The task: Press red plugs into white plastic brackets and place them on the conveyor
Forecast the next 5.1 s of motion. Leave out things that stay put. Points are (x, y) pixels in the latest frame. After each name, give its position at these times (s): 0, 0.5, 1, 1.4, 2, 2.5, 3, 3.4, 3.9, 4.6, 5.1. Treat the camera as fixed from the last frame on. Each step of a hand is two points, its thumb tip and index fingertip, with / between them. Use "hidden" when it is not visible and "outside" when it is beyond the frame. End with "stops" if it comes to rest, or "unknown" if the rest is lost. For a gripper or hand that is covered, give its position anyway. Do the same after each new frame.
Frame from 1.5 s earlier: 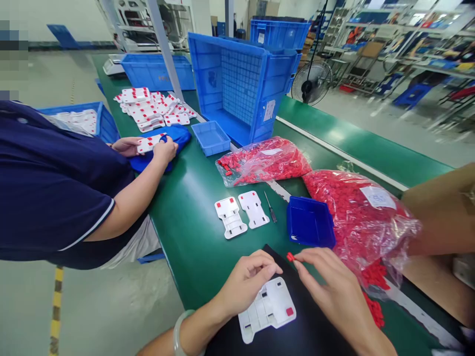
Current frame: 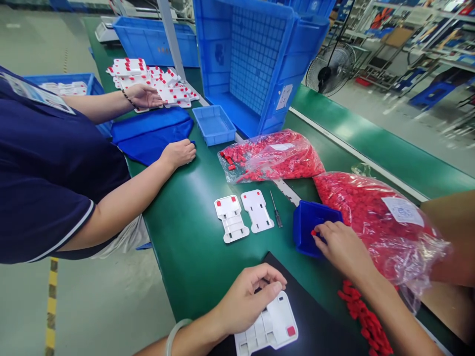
white plastic bracket: (266, 326) (265, 328) (269, 325) (273, 328) (276, 333) (278, 339) (281, 344) (265, 342) (265, 355) (262, 355) (257, 355)
small red plug: (314, 233) (317, 232) (331, 256) (295, 321) (297, 323) (298, 331) (300, 343) (296, 355) outside outside (286, 353)
left hand: (285, 285)/(287, 290) (285, 284)/(286, 288) (283, 336)/(274, 291) (278, 332)/(275, 316) (282, 331)/(280, 333) (285, 345)/(285, 338) outside/(284, 344) outside outside outside outside/(285, 355)
right hand: (315, 234)/(316, 233) (318, 234)/(318, 232) (331, 265)/(331, 258) (298, 330)/(297, 325) (297, 333)/(297, 327) (300, 342)/(298, 334) (304, 352)/(307, 327) outside/(293, 351) outside outside outside/(283, 347)

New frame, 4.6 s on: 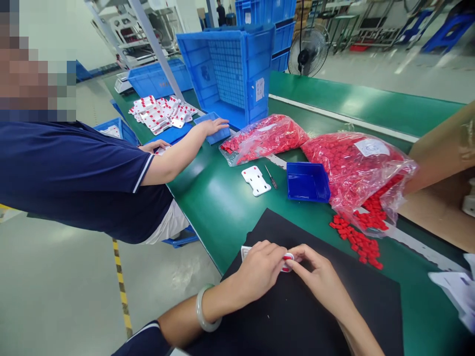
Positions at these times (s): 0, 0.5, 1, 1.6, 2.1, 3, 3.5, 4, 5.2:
white plastic bracket: (267, 258) (263, 258) (278, 256) (280, 258) (282, 261) (292, 264) (288, 240) (298, 260) (294, 298)
small red plug: (286, 259) (283, 254) (270, 233) (269, 235) (265, 236) (270, 236) (274, 235) hidden hidden
left hand: (286, 260)/(288, 260) (280, 254)/(283, 256) (274, 233)/(272, 230) (274, 236)/(275, 231) (274, 236)/(272, 240) (278, 243)/(278, 236) (280, 242)/(283, 232) (264, 242)/(271, 237) (290, 252)/(280, 266)
right hand: (289, 258)/(288, 259) (285, 255)/(282, 254) (279, 269)/(276, 254) (283, 271)/(280, 263) (287, 275)/(286, 262) (300, 274)/(296, 256) unknown

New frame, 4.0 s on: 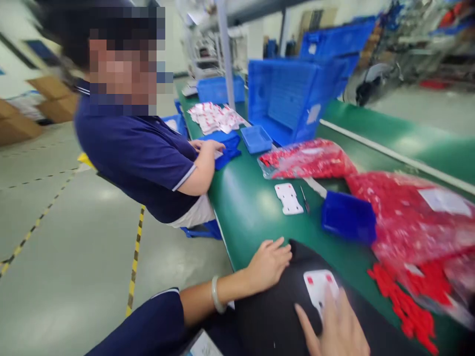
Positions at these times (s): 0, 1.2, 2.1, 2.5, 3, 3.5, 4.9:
white plastic bracket: (324, 299) (320, 337) (320, 325) (322, 317) (322, 327) (322, 319) (326, 325)
black cloth mat: (312, 321) (312, 321) outside outside outside outside outside
left hand: (289, 265)/(296, 262) (326, 285)/(310, 296) (310, 296)/(319, 299) (295, 247)/(295, 250) (315, 298)/(320, 302) (312, 284)/(319, 284) (335, 282)/(320, 291)
right hand: (307, 303)/(328, 286) (330, 318)/(299, 303) (322, 299)/(307, 302) (336, 306)/(308, 289) (326, 303)/(310, 298) (329, 302)/(312, 297) (337, 311)/(309, 296)

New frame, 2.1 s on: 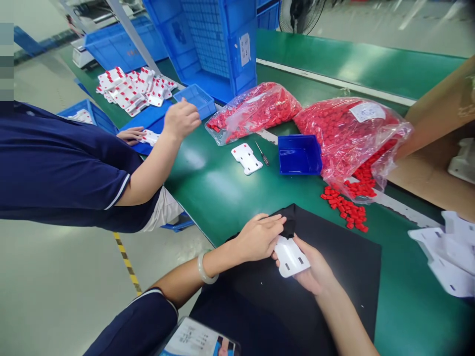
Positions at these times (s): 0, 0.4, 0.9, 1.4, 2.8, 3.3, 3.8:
white plastic bracket: (289, 253) (290, 247) (292, 253) (291, 248) (291, 254) (290, 241) (271, 251)
black cloth mat: (301, 292) (297, 289) (300, 293) (302, 277) stops
left hand: (278, 237)/(286, 235) (256, 204)/(258, 205) (280, 237)/(285, 238) (276, 228)/(282, 224) (289, 219)/(281, 230) (282, 223)/(284, 208) (246, 209)/(293, 224)
right hand: (288, 234)/(277, 242) (297, 235)/(276, 232) (291, 235)/(278, 238) (293, 234)/(280, 236) (297, 239)/(277, 237) (289, 242)/(282, 224) (303, 246)/(298, 230)

